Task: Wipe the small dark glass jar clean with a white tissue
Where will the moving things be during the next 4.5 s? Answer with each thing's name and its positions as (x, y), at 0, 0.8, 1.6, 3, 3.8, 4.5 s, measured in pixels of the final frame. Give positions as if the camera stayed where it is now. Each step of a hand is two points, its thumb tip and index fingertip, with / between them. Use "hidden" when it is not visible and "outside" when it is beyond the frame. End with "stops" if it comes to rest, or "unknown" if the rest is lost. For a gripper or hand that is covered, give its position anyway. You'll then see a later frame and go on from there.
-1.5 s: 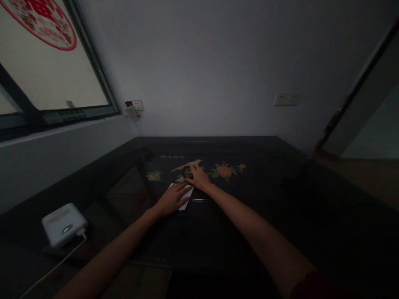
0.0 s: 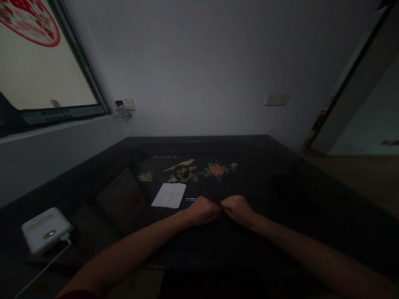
right hand: (224, 205)/(225, 212) (223, 209)/(224, 214) (223, 212)/(225, 217) (222, 214)/(225, 219) (223, 215)/(225, 220) (221, 211)/(223, 215)

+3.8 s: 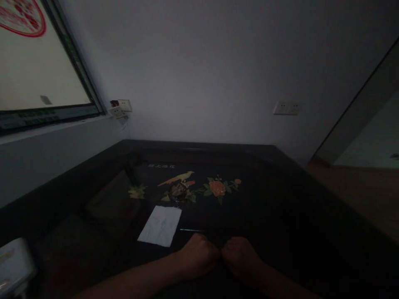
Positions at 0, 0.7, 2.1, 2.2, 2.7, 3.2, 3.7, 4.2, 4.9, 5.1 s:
white tissue: (160, 225) (160, 225) (160, 225) (160, 225) (160, 225) (160, 225) (160, 225) (160, 225) (166, 228) (176, 231)
left hand: (214, 262)/(210, 264) (213, 261)/(209, 264) (212, 263)/(209, 264) (212, 262)/(209, 263) (211, 259)/(206, 263) (210, 259)/(207, 263) (204, 251)/(198, 255) (165, 212)/(164, 202) (170, 216)/(171, 211) (179, 216)/(182, 212)
right hand: (223, 253)/(226, 261) (221, 249)/(223, 254) (218, 246)/(218, 252) (218, 246)/(219, 252) (218, 246)/(219, 251) (218, 245)/(219, 249) (219, 241)/(220, 246) (183, 204)/(188, 184) (173, 201)/(181, 182) (181, 202)/(186, 183)

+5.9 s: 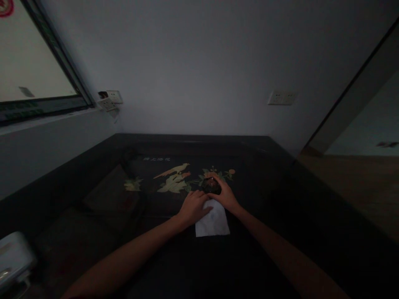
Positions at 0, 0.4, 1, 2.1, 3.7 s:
white tissue: (212, 218) (212, 219) (190, 199) (204, 189) (211, 196)
left hand: (211, 208)/(210, 201) (207, 212)/(204, 201) (190, 189)/(188, 189) (199, 199)/(207, 194) (207, 210)/(216, 201)

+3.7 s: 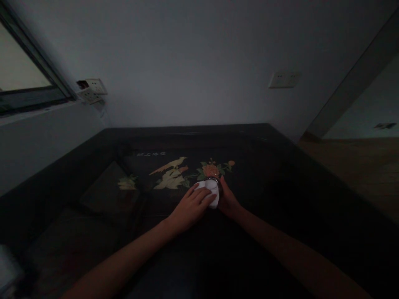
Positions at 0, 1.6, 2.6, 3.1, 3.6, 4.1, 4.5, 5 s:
white tissue: (209, 193) hidden (208, 202) (209, 199) (204, 200) stops

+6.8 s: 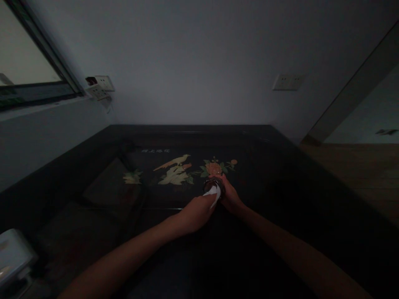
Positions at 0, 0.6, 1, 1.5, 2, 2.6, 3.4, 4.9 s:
left hand: (215, 204)/(220, 203) (211, 207)/(218, 200) (218, 200)/(223, 201) (209, 201)/(214, 195) (217, 198)/(221, 201) (210, 200)/(215, 194) (217, 206)/(223, 195) (209, 202)/(217, 194)

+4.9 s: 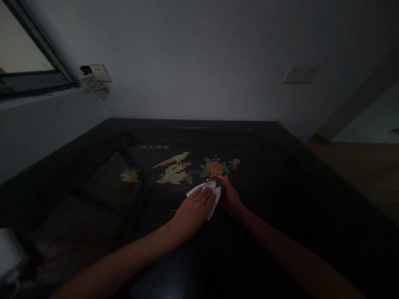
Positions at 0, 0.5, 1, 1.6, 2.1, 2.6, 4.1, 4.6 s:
left hand: (208, 208)/(217, 198) (217, 206)/(222, 197) (209, 209)/(218, 200) (218, 203)/(223, 204) (211, 210)/(217, 204) (212, 212)/(220, 207) (214, 214)/(224, 203) (217, 208)/(222, 204)

